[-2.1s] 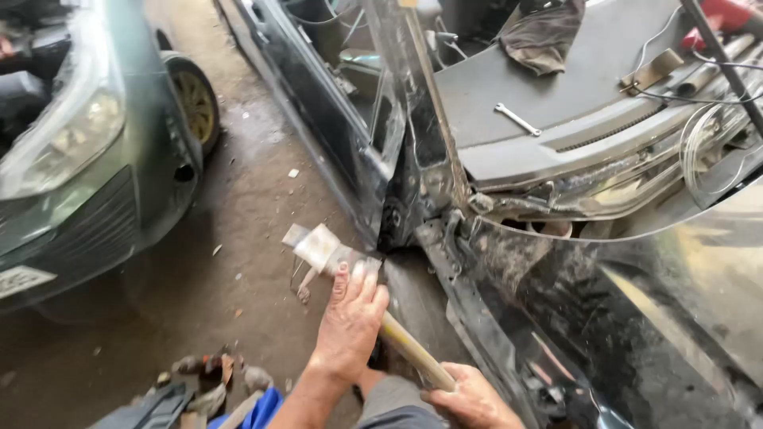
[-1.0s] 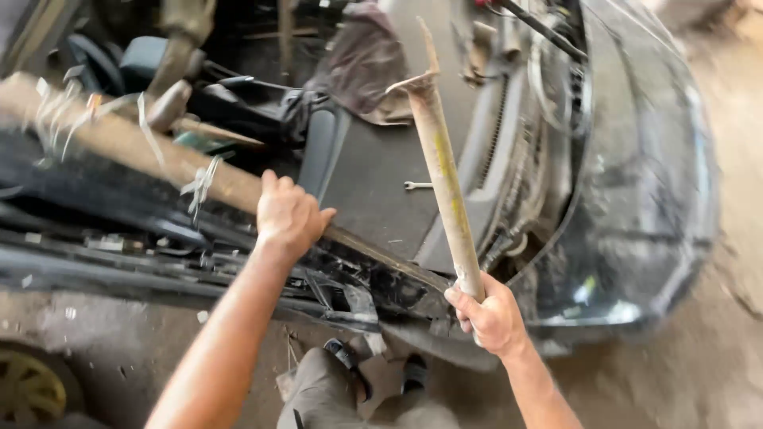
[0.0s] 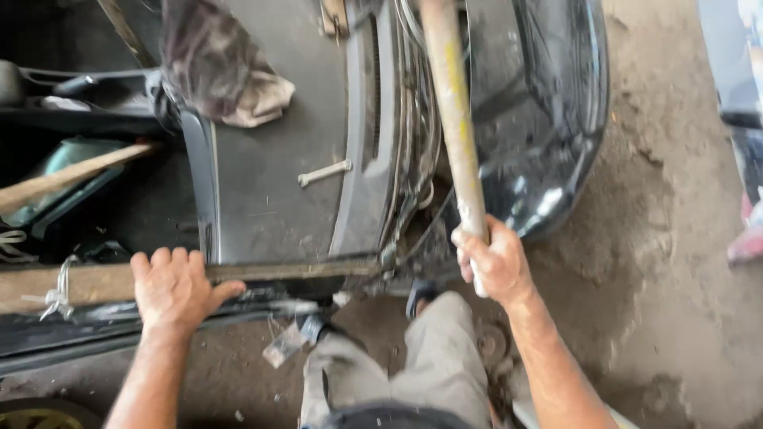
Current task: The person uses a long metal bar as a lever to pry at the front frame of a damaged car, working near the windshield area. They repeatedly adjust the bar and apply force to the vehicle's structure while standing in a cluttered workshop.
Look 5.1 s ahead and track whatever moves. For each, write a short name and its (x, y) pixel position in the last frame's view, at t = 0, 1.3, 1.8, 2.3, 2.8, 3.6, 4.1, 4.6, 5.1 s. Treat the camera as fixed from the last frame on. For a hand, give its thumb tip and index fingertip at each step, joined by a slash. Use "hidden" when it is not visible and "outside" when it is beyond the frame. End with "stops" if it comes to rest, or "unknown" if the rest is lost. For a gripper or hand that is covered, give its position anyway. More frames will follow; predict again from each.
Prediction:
yellow-marked metal bar with welded end plate: (457, 125) (539, 248) (533, 248) (527, 248) (477, 59) (369, 127) (284, 52) (304, 90) (312, 101)
left hand: (242, 288)/(190, 272) (243, 310)/(196, 288) (253, 309)/(207, 284) (265, 310)/(228, 289) (280, 297)/(252, 282) (283, 290)/(279, 289) (311, 314)/(291, 289) (311, 218)/(299, 237) (329, 158)/(312, 130)
right hand: (462, 229)/(463, 233) (563, 306)/(574, 306) unknown

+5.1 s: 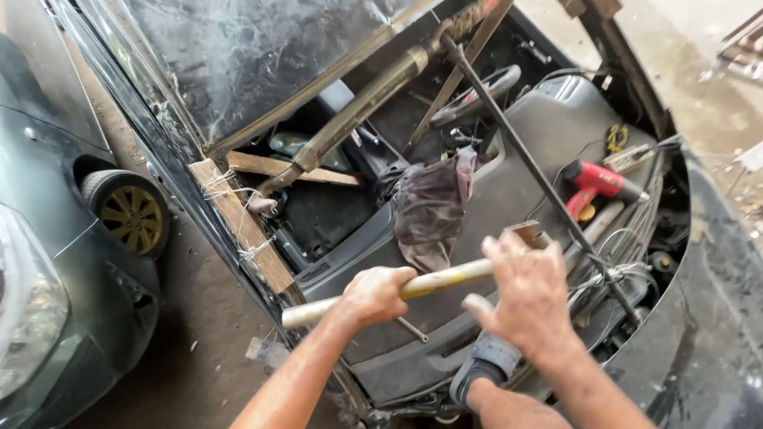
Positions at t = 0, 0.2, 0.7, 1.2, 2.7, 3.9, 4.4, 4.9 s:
yellow-marked metal bar with welded end plate: (423, 284) (422, 265) (442, 189) (434, 178) (393, 161) (382, 150) (381, 144) (382, 163)
left hand: (402, 302)/(412, 280) (420, 267)/(428, 263) (467, 233)/(451, 231) (464, 209)/(477, 222) (277, 201)/(253, 200) (276, 215)/(252, 217) (275, 213)/(250, 213) (264, 223)/(243, 203)
right hand: (467, 300)/(488, 241) (478, 301)/(489, 257) (459, 230)/(473, 225) (464, 213)/(476, 213) (415, 206)/(424, 195) (394, 189)/(406, 182) (393, 182)/(405, 175) (394, 220)/(406, 210)

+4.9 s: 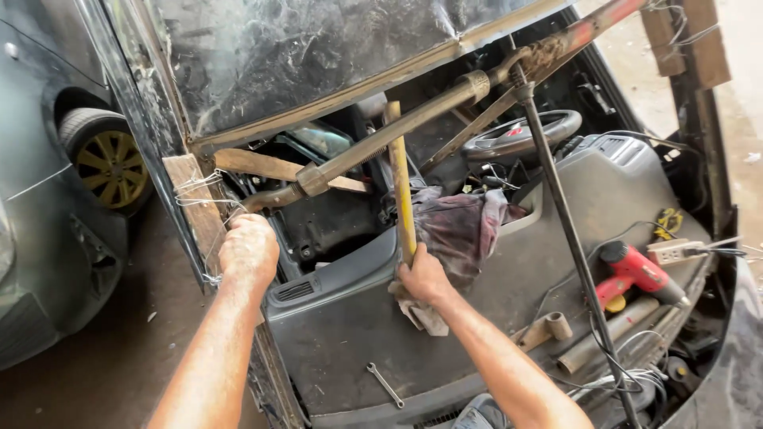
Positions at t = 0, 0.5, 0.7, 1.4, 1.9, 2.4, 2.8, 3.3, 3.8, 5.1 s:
yellow-marked metal bar with welded end plate: (403, 197) (468, 253) (520, 258) (420, 402) (453, 297) (443, 246) (433, 241) (447, 269) (424, 294) (436, 340)
left hand: (258, 244)/(239, 216) (253, 240)/(235, 218) (261, 232)/(250, 227) (424, 311)/(441, 323) (340, 275)/(321, 275) (271, 243)/(241, 237) (259, 245)/(244, 249) (254, 246)/(242, 248) (257, 240)/(241, 244) (426, 348)/(430, 329)
right hand: (402, 264)/(417, 254) (430, 348)/(436, 327) (431, 348)/(435, 316) (438, 382)/(461, 336) (458, 338)/(467, 331) (456, 292)/(465, 279) (442, 286)/(453, 276) (459, 321)/(470, 315) (414, 311)/(414, 315) (468, 364)/(466, 323)

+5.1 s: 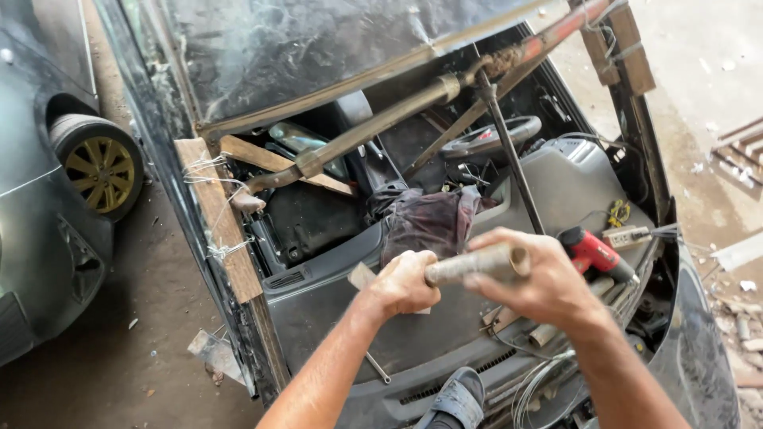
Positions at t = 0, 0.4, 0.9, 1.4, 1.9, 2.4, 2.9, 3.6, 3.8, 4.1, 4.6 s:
yellow-marked metal bar with welded end plate: (444, 273) (438, 243) (411, 236) (412, 223) (384, 182) (384, 162) (381, 154) (385, 153) (385, 154) (380, 155) (371, 158)
left hand: (433, 288)/(434, 274) (463, 263)/(451, 255) (380, 235)/(355, 225) (258, 212)/(241, 212) (248, 218)/(237, 230) (250, 204)/(239, 220) (247, 200)/(233, 205) (255, 203)/(235, 217) (261, 207)/(240, 214) (256, 206)/(232, 223) (247, 207)/(229, 224)
right hand: (474, 276)/(470, 248) (453, 226)/(461, 204) (419, 313)/(429, 303) (426, 285)/(435, 277) (396, 235)/(413, 226) (395, 219)/(409, 217) (384, 219)/(401, 215) (390, 206)/(392, 199) (387, 204)/(390, 198) (385, 208)/(384, 202) (374, 207)/(378, 201)

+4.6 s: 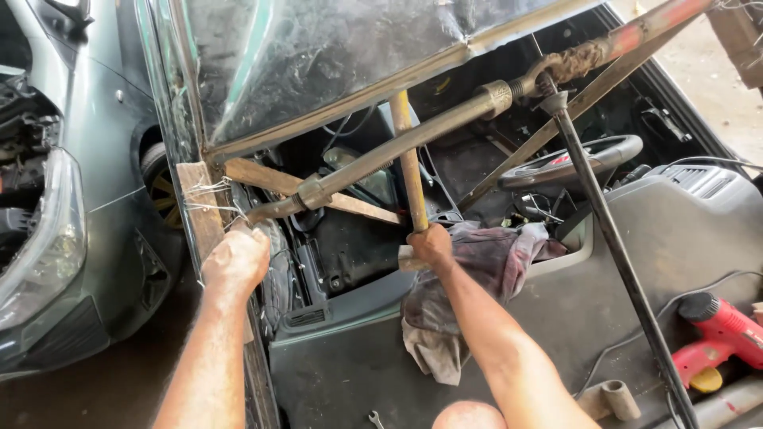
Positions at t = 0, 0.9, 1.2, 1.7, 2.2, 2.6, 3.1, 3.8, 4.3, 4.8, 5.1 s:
yellow-marked metal bar with welded end plate: (412, 181) (406, 177) (402, 175) (405, 190) (405, 187) (407, 179) (391, 201) (390, 261) (401, 302) (385, 281) (380, 197)
left hand: (256, 231)/(242, 246) (259, 228)/(243, 245) (257, 220)/(241, 238) (260, 223)/(243, 240) (260, 226)/(241, 245) (257, 224)/(244, 239) (251, 215)/(233, 232) (247, 213)/(237, 224) (268, 222)/(255, 228) (288, 231)/(272, 238) (304, 240)/(285, 249)
right hand: (412, 235)/(419, 229) (386, 226)/(388, 224) (371, 237)/(376, 234) (382, 242)/(386, 240) (387, 239)/(392, 237) (390, 235)/(396, 234) (360, 269)/(368, 260) (363, 349)/(368, 337) (398, 396)/(408, 377) (394, 371)/(405, 342) (395, 213)/(408, 205)

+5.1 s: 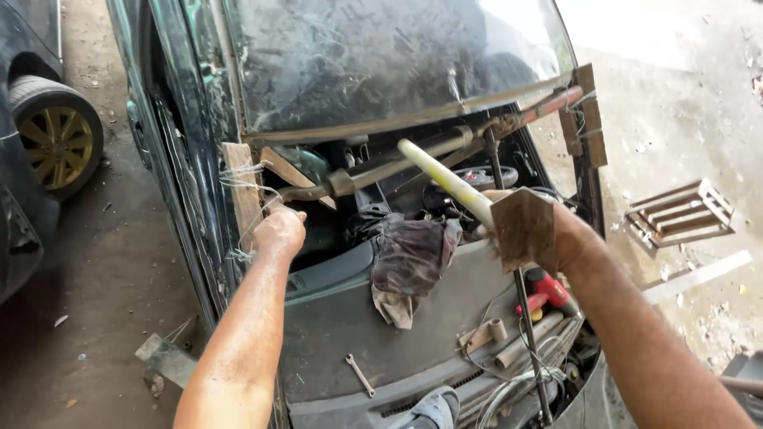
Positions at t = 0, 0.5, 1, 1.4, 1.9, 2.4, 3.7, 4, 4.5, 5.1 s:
yellow-marked metal bar with welded end plate: (465, 193) (453, 136) (423, 92) (417, 74) (410, 74) (372, 85) (371, 85) (376, 90) (412, 63) (423, 76)
left hand: (302, 213)/(274, 220) (306, 216)/(280, 225) (310, 220)/(288, 231) (312, 220)/(290, 231) (313, 217)/(289, 228) (313, 216)/(293, 230) (305, 214)/(282, 227) stops
right hand: (496, 206)/(474, 201) (495, 96)/(493, 116) (420, 34)/(455, 38) (402, 11)/(440, 4) (373, 30)/(398, 14) (305, 58)/(323, 29) (305, 45)/(326, 21) (311, 45)/(335, 18) outside (397, 12)/outside

